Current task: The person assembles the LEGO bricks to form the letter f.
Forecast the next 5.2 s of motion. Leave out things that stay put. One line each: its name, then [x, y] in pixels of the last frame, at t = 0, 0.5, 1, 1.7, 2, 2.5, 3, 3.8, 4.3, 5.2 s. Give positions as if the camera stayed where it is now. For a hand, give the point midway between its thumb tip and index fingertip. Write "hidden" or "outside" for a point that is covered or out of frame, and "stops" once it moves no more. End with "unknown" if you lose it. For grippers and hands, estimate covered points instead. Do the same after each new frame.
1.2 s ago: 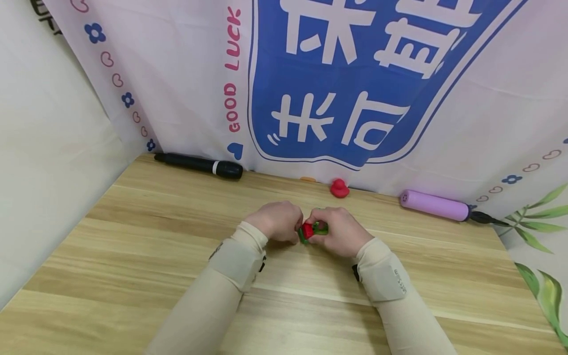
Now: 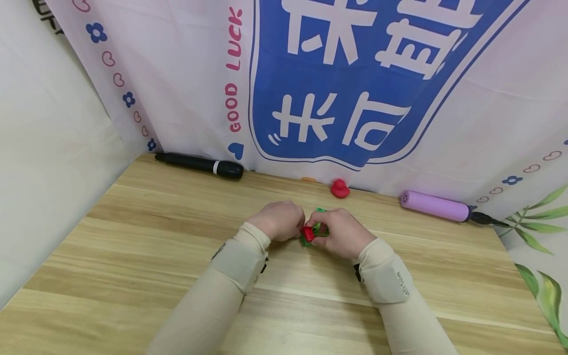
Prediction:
long lime green LEGO plate: [321, 230] [321, 230] [321, 230] [321, 230] [321, 230] [321, 230] [321, 230] [328, 227] [322, 213] [317, 217]
left hand: [289, 233] [287, 237] [287, 237] [288, 237] [288, 236] [294, 236] [288, 232] [292, 233] [295, 232] [298, 219]
right hand: [301, 238] [302, 233] [303, 235] [302, 235] [302, 234] [299, 233] [330, 209] [322, 227] [317, 215] [309, 222]

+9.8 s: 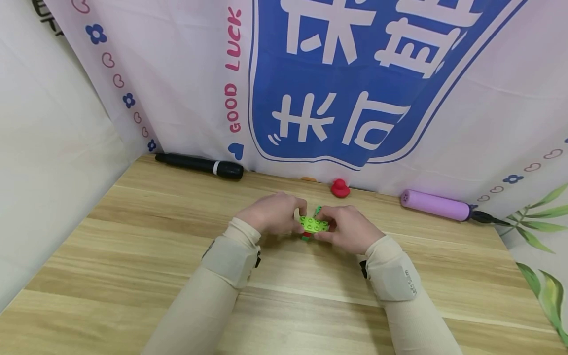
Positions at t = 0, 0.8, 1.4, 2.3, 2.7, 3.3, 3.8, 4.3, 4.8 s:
yellow LEGO brick: hidden hidden hidden [339, 243] [339, 234] [338, 237] [335, 224] [323, 211] [316, 215]
right hand: [307, 230] [307, 229] [306, 226] [312, 226] [322, 232] [330, 238] [327, 225] [314, 213] [305, 216]

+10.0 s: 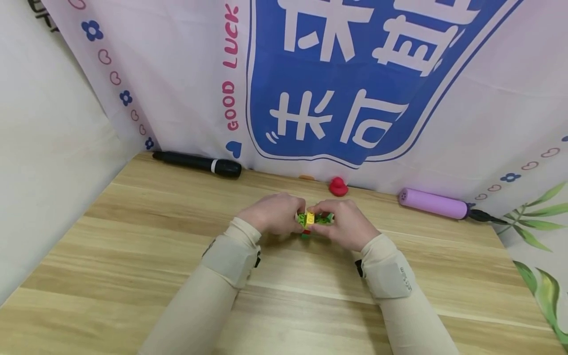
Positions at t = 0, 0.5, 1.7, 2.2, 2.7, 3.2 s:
wide green LEGO brick: [328, 217] [319, 211] [315, 213] stops
right hand: [301, 220] [311, 208] [304, 212] [304, 215] stops

